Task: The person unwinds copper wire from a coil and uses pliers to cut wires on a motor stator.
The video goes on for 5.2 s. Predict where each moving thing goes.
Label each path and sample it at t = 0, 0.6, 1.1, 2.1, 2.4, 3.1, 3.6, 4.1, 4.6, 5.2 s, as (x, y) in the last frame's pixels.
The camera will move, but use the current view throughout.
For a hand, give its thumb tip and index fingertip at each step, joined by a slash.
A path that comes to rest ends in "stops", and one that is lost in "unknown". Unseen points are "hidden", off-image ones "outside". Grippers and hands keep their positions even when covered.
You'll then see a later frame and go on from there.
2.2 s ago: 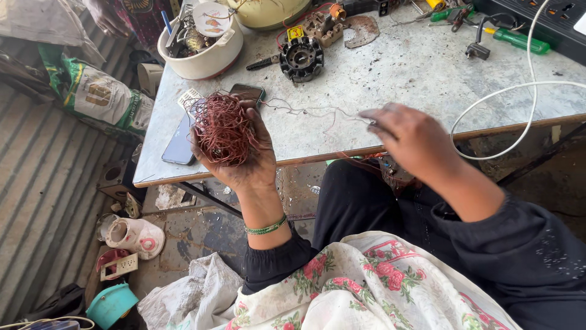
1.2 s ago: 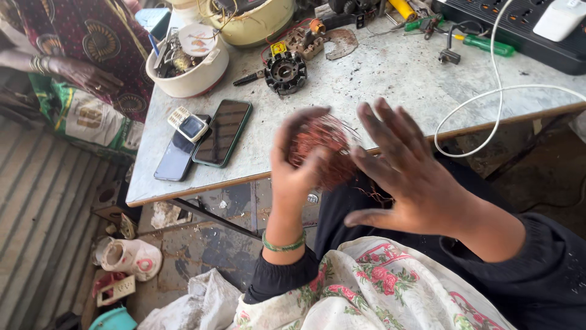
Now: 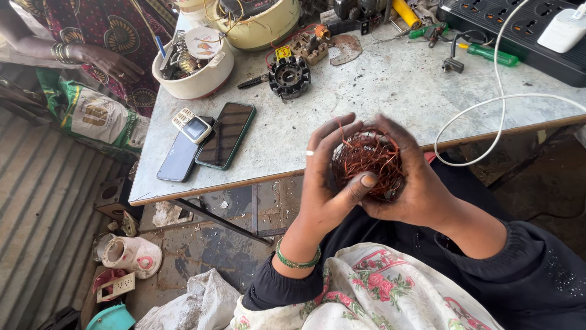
tangled ball of copper wire: (368, 166) (380, 162) (366, 160) (299, 157) (303, 153) (334, 162) (355, 209) (323, 181) (258, 146) (264, 147)
left hand: (373, 179)/(353, 127) (292, 150)/(267, 115) (400, 216)/(333, 120) (260, 141)/(287, 117) (258, 147)/(280, 127) (349, 172)/(353, 138) (361, 217)/(371, 172) (272, 156)/(335, 126) (208, 152)/(239, 121) (234, 156)/(221, 138)
right hand: (362, 200)/(388, 117) (375, 198)/(382, 137) (355, 198)/(370, 131) (353, 193)/(339, 177) (343, 183)/(335, 166) (370, 206)/(366, 189) (370, 194)/(379, 177) (358, 151)/(356, 137) (337, 188)/(332, 187) (332, 221)/(323, 229)

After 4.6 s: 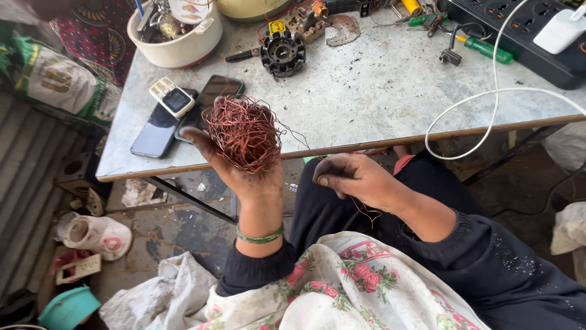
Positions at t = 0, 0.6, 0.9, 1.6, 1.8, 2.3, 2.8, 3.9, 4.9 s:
tangled ball of copper wire: (243, 134) (250, 134) (274, 127) (357, 171) (361, 178) (337, 166) (334, 160) (354, 134) (352, 145)
left hand: (186, 138)/(222, 105) (217, 144)/(201, 122) (297, 123)/(264, 114) (360, 158)/(361, 133) (364, 163)/(367, 141) (320, 143)/(343, 119) (305, 137)/(316, 120) (366, 166)/(337, 108) (354, 152)/(338, 118)
right hand: (324, 181)/(318, 180) (316, 215)/(307, 223) (322, 209)/(316, 208) (377, 156)/(374, 145) (375, 142)/(385, 132) (363, 142)/(363, 134) (342, 212)/(348, 128) (364, 162)/(377, 126) (405, 153)/(417, 110)

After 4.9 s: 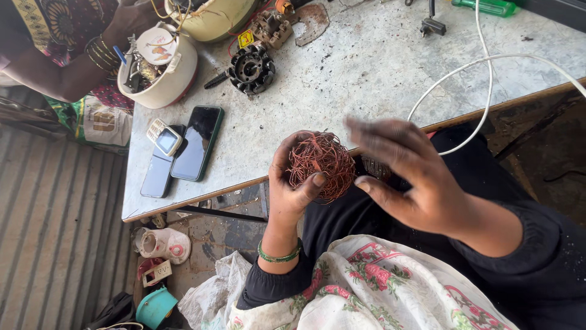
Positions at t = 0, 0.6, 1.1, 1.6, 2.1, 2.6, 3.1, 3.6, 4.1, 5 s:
tangled ball of copper wire: (320, 166) (292, 161) (278, 159) (276, 157) (293, 163) (300, 156) (323, 140) (317, 165) (314, 202) (314, 277)
left hand: (319, 176)/(304, 136) (273, 160)/(282, 128) (259, 168)/(253, 129) (272, 168)/(248, 133) (277, 166)/(274, 131) (267, 150)/(297, 133) (284, 165)/(287, 123) (342, 198)/(286, 140) (256, 252)/(242, 161) (333, 326)/(307, 259)
right hand: (362, 180)/(350, 142) (330, 221)/(304, 206) (326, 192)/(316, 178) (333, 201)/(324, 177) (331, 202)/(325, 199) (332, 181)/(316, 169) (344, 172)/(355, 129) (352, 186)/(348, 144) (345, 221)/(337, 166) (340, 318)/(326, 282)

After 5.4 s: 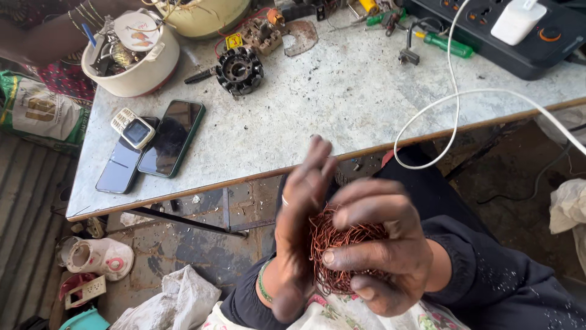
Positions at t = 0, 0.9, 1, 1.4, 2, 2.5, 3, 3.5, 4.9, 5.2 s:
tangled ball of copper wire: (350, 248) (322, 232) (313, 218) (328, 209) (327, 198) (329, 208) (357, 183) (335, 202) (353, 211) (352, 192)
left hand: (269, 296)/(305, 170) (280, 249)/(313, 233) (300, 249)/(319, 225) (274, 224)/(310, 131) (273, 187)/(339, 161) (284, 205)/(320, 166) (337, 200)/(334, 137) (325, 229)/(328, 164) (380, 237)/(368, 234) (346, 270)/(283, 192)
right hand: (362, 290)/(333, 260) (354, 275)/(332, 155) (365, 258)/(314, 157) (329, 274)/(326, 192) (312, 234)/(307, 209) (352, 264)/(339, 174) (365, 197)/(370, 153) (338, 239)/(322, 196) (388, 182)/(347, 196) (388, 190)/(354, 168)

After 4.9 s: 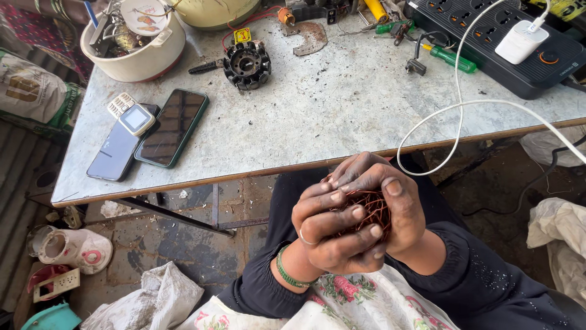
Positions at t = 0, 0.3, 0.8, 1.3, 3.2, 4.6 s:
tangled ball of copper wire: (361, 211) (365, 190) (330, 176) (317, 192) (75, 280) outside
left hand: (385, 237)/(374, 233) (356, 266)/(299, 187) (338, 184)/(318, 143) (262, 189)/(302, 131) outside outside
right hand: (399, 183)/(355, 195) (402, 189)/(367, 167) (335, 200)/(352, 134) (332, 235)/(321, 184) outside (403, 122)/(381, 103)

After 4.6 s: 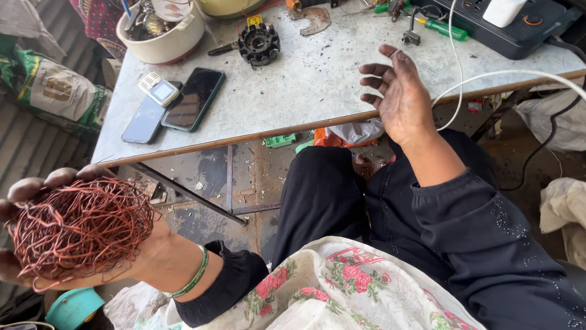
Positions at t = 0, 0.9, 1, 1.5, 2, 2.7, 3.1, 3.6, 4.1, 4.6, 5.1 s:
tangled ball of copper wire: (82, 229) (114, 194) (114, 191) (119, 181) (222, 128) (279, 142) (309, 118) (301, 124) (301, 79) (300, 28) outside
left hand: (32, 292)/(24, 216) (21, 217)/(59, 180) (26, 214)/(64, 179) (35, 205)/(73, 169) (146, 121)/(188, 93) (194, 130)/(252, 118) (254, 101)/(289, 87) (267, 114)/(284, 102) (166, 102)/(180, 79) (185, 13)/outside outside
right hand: (400, 57)/(383, 51) outside outside (361, 62)/(340, 93) (398, 102)/(362, 97) outside/(463, 1) (414, 26)/(400, 21) outside (301, 107)/(291, 103) outside outside

